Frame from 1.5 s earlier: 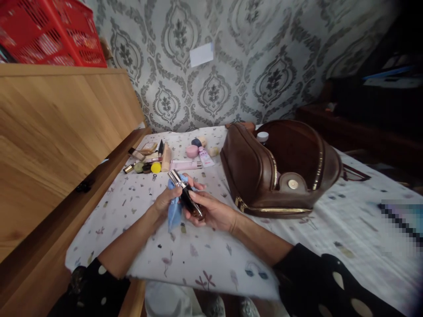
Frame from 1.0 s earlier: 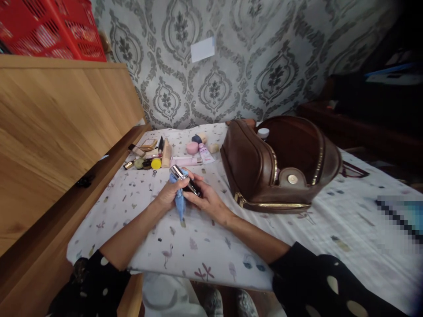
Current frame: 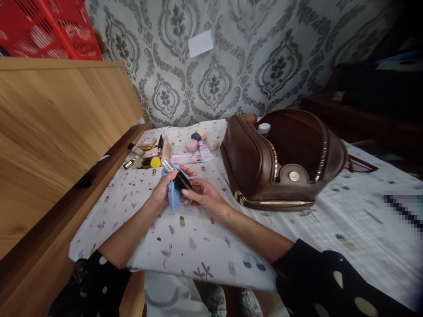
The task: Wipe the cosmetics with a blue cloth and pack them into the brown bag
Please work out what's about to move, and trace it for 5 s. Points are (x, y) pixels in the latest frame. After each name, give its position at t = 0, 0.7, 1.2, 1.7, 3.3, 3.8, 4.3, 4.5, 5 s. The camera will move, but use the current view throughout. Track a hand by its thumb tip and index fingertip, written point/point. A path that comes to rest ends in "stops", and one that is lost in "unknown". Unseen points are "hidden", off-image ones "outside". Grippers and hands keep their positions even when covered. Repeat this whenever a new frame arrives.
blue cloth: (172, 194) (174, 198) (181, 195) (177, 193) (168, 196) (178, 198) (187, 202) (183, 191) (190, 190)
black bottle with silver cap: (178, 177) (176, 175) (192, 180) (192, 183) (177, 179) (182, 180) (181, 170) (178, 168) (202, 179)
left hand: (177, 170)/(184, 170) (182, 181)/(192, 172) (189, 173)/(188, 189) (188, 177)/(188, 182) (175, 167)/(185, 167) (185, 167)/(187, 170) (199, 175)/(196, 177) (195, 176)/(185, 171) (211, 195)/(200, 180)
right hand: (180, 189)/(185, 187) (185, 183)/(183, 194) (192, 172)/(195, 174) (195, 172)/(197, 179) (181, 190)/(178, 195) (179, 193)/(186, 192) (180, 183)/(189, 194) (189, 177)/(195, 184) (203, 178)/(208, 173)

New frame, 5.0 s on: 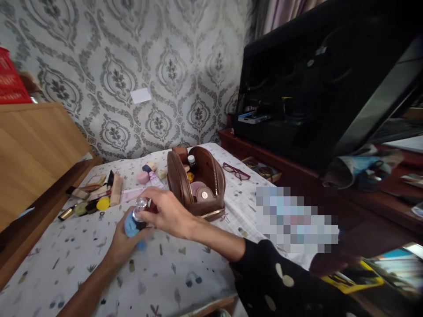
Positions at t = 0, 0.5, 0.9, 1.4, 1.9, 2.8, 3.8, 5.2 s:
blue cloth: (132, 227) (161, 198) (165, 210) (166, 210) (167, 211) (166, 212) (166, 211) (93, 179)
black bottle with silver cap: (141, 214) (195, 152) (196, 163) stops
left hand: (151, 226)/(143, 214) (173, 192)/(170, 183) (175, 205)/(174, 205) (175, 206)/(173, 208) (175, 207)/(173, 207) (175, 207)/(172, 207) (173, 208)/(171, 206) (104, 175)/(93, 180)
right hand: (136, 215)/(139, 209) (194, 140)/(201, 140) (196, 158)/(193, 155) (195, 159)/(192, 158) (193, 161)/(192, 159) (195, 193)/(194, 195) (196, 181)/(192, 186) (131, 230)/(132, 236)

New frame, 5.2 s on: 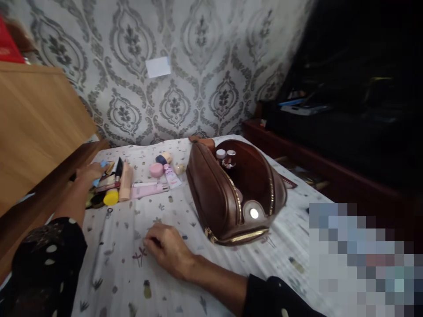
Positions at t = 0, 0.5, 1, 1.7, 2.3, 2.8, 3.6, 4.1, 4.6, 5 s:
blue cloth: (100, 167) (103, 165) (105, 166) (131, 174) (133, 190) (143, 194) (144, 237) (131, 255) (157, 234) (154, 233)
glittery gold-edged square compact: hidden (110, 167) (106, 158) (139, 180) (147, 177) (153, 196) (148, 220) (157, 236) (162, 247) (160, 246)
left hand: (112, 164)/(100, 168) (111, 162)/(98, 161) (109, 164)/(104, 157) (132, 176)/(133, 168) (152, 174)/(143, 177) (149, 187)/(144, 186) (147, 244)/(143, 208) (134, 252)/(141, 231) (157, 229)/(162, 219) (156, 230)/(158, 217)
right hand: (147, 242)/(148, 251) (145, 244)/(149, 252) (144, 244)/(148, 252) (146, 242)/(150, 253) (147, 241)/(147, 249) (147, 250)/(148, 263) (157, 226)/(155, 211) (149, 266)/(150, 220) (154, 270)/(155, 213) (154, 262)/(155, 212)

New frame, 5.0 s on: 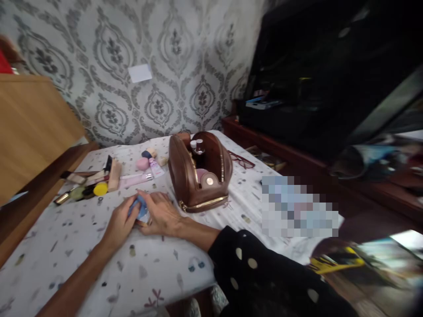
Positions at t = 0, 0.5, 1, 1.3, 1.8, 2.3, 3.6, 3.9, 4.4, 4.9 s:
blue cloth: (138, 207) (144, 195) (136, 194) (133, 190) (148, 197) (143, 192) (140, 192) (141, 195) (132, 196) (133, 206)
glittery gold-edged square compact: (143, 217) (147, 203) (148, 196) (150, 191) (155, 204) hidden (151, 196) (154, 199) (155, 199) (148, 206)
left hand: (139, 203)/(142, 197) (151, 187)/(147, 194) (139, 185)/(138, 191) (133, 186)/(131, 195) (154, 200)/(155, 190) (148, 197)/(152, 189) (142, 192)/(147, 183) (151, 197)/(152, 187) (144, 198)/(153, 195) (140, 191)/(143, 192)
right hand: (139, 228)/(139, 191) (139, 220)/(146, 179) (141, 194)/(149, 190) (147, 201)/(151, 194) (149, 208)/(149, 198) (149, 207)/(147, 202) (150, 203)/(150, 203) (151, 204)/(148, 201) (151, 204)/(146, 198) (143, 207)/(146, 188)

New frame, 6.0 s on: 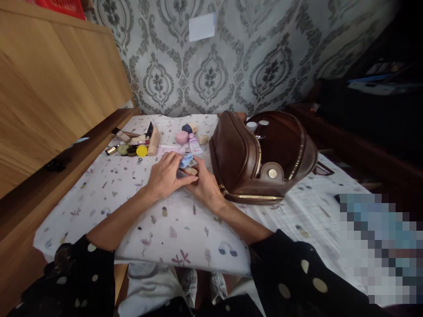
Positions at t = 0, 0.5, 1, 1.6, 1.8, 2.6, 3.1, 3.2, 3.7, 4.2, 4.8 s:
blue cloth: (186, 161) (191, 168) (181, 163) (167, 153) (173, 159) (178, 156) (171, 160) (167, 157) (180, 163) (172, 158) (187, 172)
left hand: (194, 175)/(187, 161) (189, 169)/(196, 163) (182, 169)/(187, 145) (165, 150)/(170, 144) (180, 157)/(181, 152) (173, 163)/(184, 150) (172, 156)/(172, 151) (168, 155)/(169, 149) (177, 166)/(186, 158) (166, 162)/(175, 156) (177, 171)/(184, 168)
right hand: (185, 181)/(189, 156) (185, 181)/(186, 182) (189, 175)/(194, 176) (187, 174)/(188, 169) (187, 175)/(186, 170) (185, 177)/(189, 178) (188, 180)/(186, 178) (189, 179)/(186, 175) (189, 176)/(184, 167) (184, 178)/(187, 161) (183, 181)/(184, 178)

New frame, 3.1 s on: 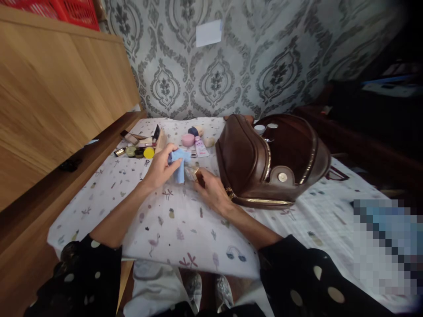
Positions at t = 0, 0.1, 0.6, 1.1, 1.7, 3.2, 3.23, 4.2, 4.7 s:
blue cloth: (179, 162) (175, 159) (188, 165) (180, 161) (194, 174) hidden hidden (183, 162) (179, 159)
left hand: (180, 159)/(180, 153) (175, 157)/(177, 151) (185, 169)/(194, 161) (174, 164)/(182, 158) (184, 173)/(191, 170) (175, 164)/(180, 162) (177, 165)/(181, 162) (176, 161)/(182, 154) (192, 172)/(196, 167)
right hand: (195, 183)/(193, 180) (196, 181)/(194, 178) (196, 178)/(191, 169) (191, 180)/(194, 164) (190, 183)/(191, 180) (192, 181)/(199, 181) (192, 181)/(198, 181) (191, 176)/(192, 171) (195, 178)/(193, 175)

